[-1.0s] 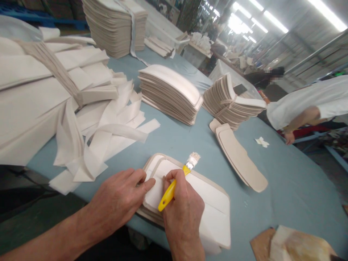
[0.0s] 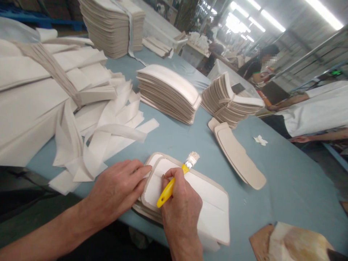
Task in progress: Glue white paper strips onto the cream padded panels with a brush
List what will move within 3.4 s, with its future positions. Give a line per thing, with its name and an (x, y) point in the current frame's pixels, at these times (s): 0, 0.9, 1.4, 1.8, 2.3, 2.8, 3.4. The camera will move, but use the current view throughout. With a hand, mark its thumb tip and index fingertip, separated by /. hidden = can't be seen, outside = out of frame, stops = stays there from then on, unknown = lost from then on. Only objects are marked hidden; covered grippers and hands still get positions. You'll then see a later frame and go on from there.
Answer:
left hand: (142, 178)/(150, 172) (151, 170)/(146, 168) (147, 178)/(148, 170) (148, 176)/(148, 170) (149, 172)/(154, 170) (148, 205)/(158, 184) (144, 203)/(157, 187)

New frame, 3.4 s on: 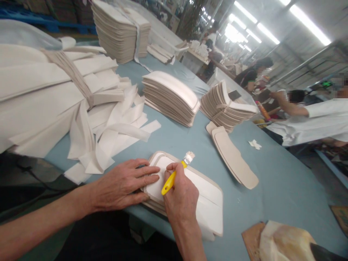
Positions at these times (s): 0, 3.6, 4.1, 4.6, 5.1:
yellow-handled glue brush: (177, 173) (238, 209) (238, 206) (245, 221) (158, 184)
white paper strip: (202, 222) (180, 183) (177, 181) (185, 183) (189, 183)
right hand: (170, 174)/(167, 172) (229, 206)/(226, 207) (229, 205)/(227, 202) (232, 214)/(228, 211) (142, 191)/(154, 178)

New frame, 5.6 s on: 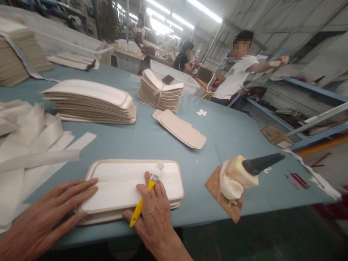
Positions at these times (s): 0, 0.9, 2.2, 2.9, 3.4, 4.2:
yellow-handled glue brush: (147, 194) (187, 197) (180, 196) (120, 194) (184, 187) (185, 183)
cream padded panel: (133, 186) (133, 186) (133, 186) (133, 186) (133, 186) (137, 175)
white paper strip: (133, 180) (133, 180) (133, 180) (133, 180) (133, 180) (139, 169)
left hand: (77, 209)/(96, 188) (78, 206)/(96, 189) (77, 204)/(95, 187) (80, 202)/(93, 188) unknown
right hand: (126, 213)/(136, 188) (169, 203)/(178, 187) (161, 204)/(170, 190) (99, 211)/(112, 189) (169, 190)/(177, 179) (173, 182)/(175, 176)

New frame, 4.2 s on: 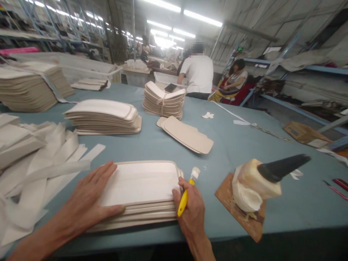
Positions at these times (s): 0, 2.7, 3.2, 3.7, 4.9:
yellow-handled glue brush: (188, 191) hidden hidden (156, 188) (120, 190)
cream padded panel: (140, 183) (107, 108) stops
white paper strip: (142, 177) (107, 106) stops
white paper strip: (49, 170) (49, 170) (21, 198) (77, 228) (34, 237)
left hand: (117, 203)/(115, 167) (72, 132)/(72, 135) (55, 174)/(56, 176) (52, 234)/(59, 238) (82, 231)/(89, 234)

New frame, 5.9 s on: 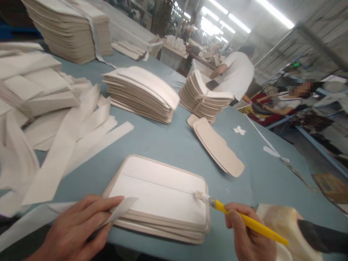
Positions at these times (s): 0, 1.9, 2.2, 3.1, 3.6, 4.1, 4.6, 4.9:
yellow-handled glue brush: (237, 216) (232, 205) (205, 189) (116, 155) (267, 257) (234, 236) (177, 220) (142, 213)
white paper strip: (60, 208) hidden (113, 211) (36, 217) (105, 207) (78, 215) (41, 225) (27, 226)
right hand: (224, 206)/(221, 211) (224, 199)/(220, 204) (196, 186)/(196, 197) (108, 150)/(112, 163) (258, 248)/(246, 248) (227, 221)/(218, 230) (166, 203)/(164, 221) (131, 200)/(133, 218)

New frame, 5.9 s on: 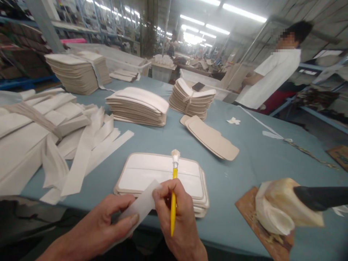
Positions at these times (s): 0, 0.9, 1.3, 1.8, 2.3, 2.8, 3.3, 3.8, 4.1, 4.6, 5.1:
yellow-handled glue brush: (174, 192) (157, 193) (149, 175) (149, 162) (145, 161) (143, 158) (141, 158) (142, 158) (142, 158) stops
white paper strip: (139, 206) (126, 213) (126, 183) (130, 175) (129, 176) (128, 175) (127, 174) (128, 174) (126, 172) (129, 171) (130, 173)
left hand: (139, 216)/(129, 226) (129, 221)/(117, 238) (124, 190)/(123, 204) (114, 189)/(124, 191) (114, 188)/(125, 189) (114, 188)/(125, 189) (112, 187)/(124, 190) (112, 188)/(123, 188) (111, 183)/(116, 178) (117, 176)/(122, 169) (116, 180)/(124, 170)
right hand: (159, 192)/(162, 200) (135, 207)/(139, 204) (138, 181)/(139, 184) (138, 168)/(144, 170) (137, 168)/(141, 169) (135, 166)/(140, 166) (134, 166)/(138, 166) (136, 166)/(139, 165) (137, 165)/(139, 165) (136, 166)/(140, 165) (137, 168)/(141, 168)

